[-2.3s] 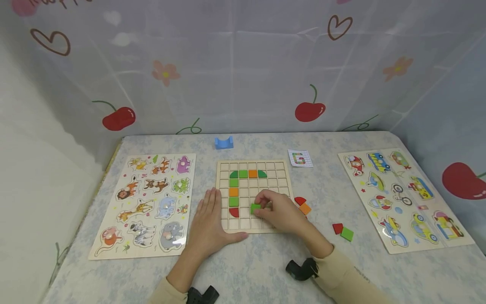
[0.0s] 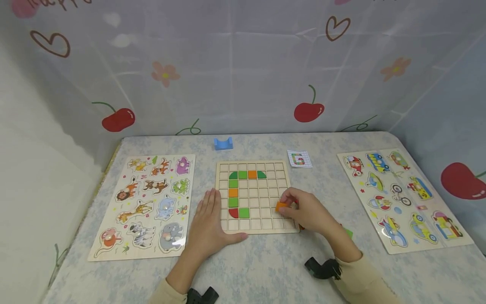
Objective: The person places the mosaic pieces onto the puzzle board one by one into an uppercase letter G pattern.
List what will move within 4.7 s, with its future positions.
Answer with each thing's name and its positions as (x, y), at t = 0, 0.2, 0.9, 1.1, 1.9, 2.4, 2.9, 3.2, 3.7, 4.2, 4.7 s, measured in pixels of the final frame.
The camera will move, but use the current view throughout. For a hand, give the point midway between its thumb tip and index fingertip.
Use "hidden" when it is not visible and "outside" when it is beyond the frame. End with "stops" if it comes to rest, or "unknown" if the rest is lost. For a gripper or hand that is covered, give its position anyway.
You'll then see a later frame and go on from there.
orange square tile: (281, 207) (267, 209) (255, 211) stops
red quarter-circle tile: (304, 221) (304, 221) (304, 221) (304, 221) (304, 221) (307, 222) (291, 209) (269, 209) (266, 210) stops
right hand: (282, 208) (269, 210) (256, 214) (256, 215) (301, 221) (306, 224) (290, 213) (269, 214) (263, 215) (278, 212) (332, 224)

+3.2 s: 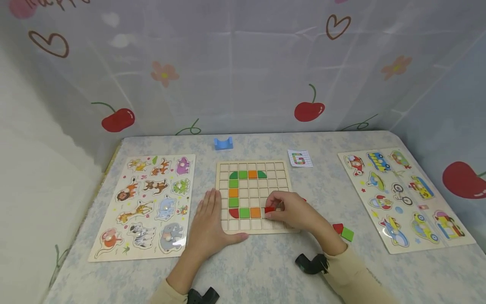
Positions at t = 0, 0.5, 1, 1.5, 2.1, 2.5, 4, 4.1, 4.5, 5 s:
green square tile: (348, 234) (348, 234) (348, 234) (348, 234) (347, 224) (334, 208) (265, 202) stops
right hand: (269, 214) (264, 215) (278, 212) (332, 224) (345, 227) (333, 209) (271, 199) (273, 198) (300, 198) (302, 204)

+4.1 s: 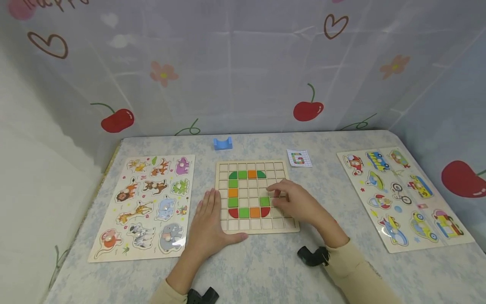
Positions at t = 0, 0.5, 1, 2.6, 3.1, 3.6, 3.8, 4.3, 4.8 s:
red quarter-circle tile: hidden (299, 200) (302, 200) (263, 190) stops
red quarter-circle tile: (334, 226) (334, 226) (334, 226) (334, 226) (334, 226) (334, 226) (334, 226) (334, 224) (326, 218)
right hand: (272, 198) (299, 198) (301, 203) (264, 191) (263, 194) (277, 198) (296, 208) (331, 224) (326, 220)

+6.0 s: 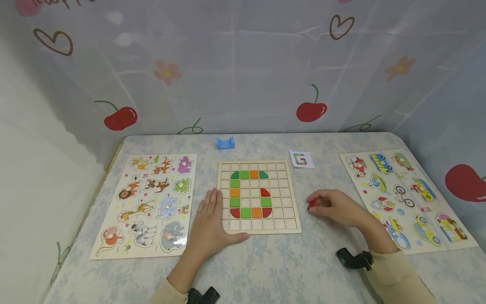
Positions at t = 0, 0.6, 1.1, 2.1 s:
red quarter-circle tile: (312, 203) (286, 194) (262, 191) hidden
right hand: (310, 207) (286, 197) (263, 192) unknown

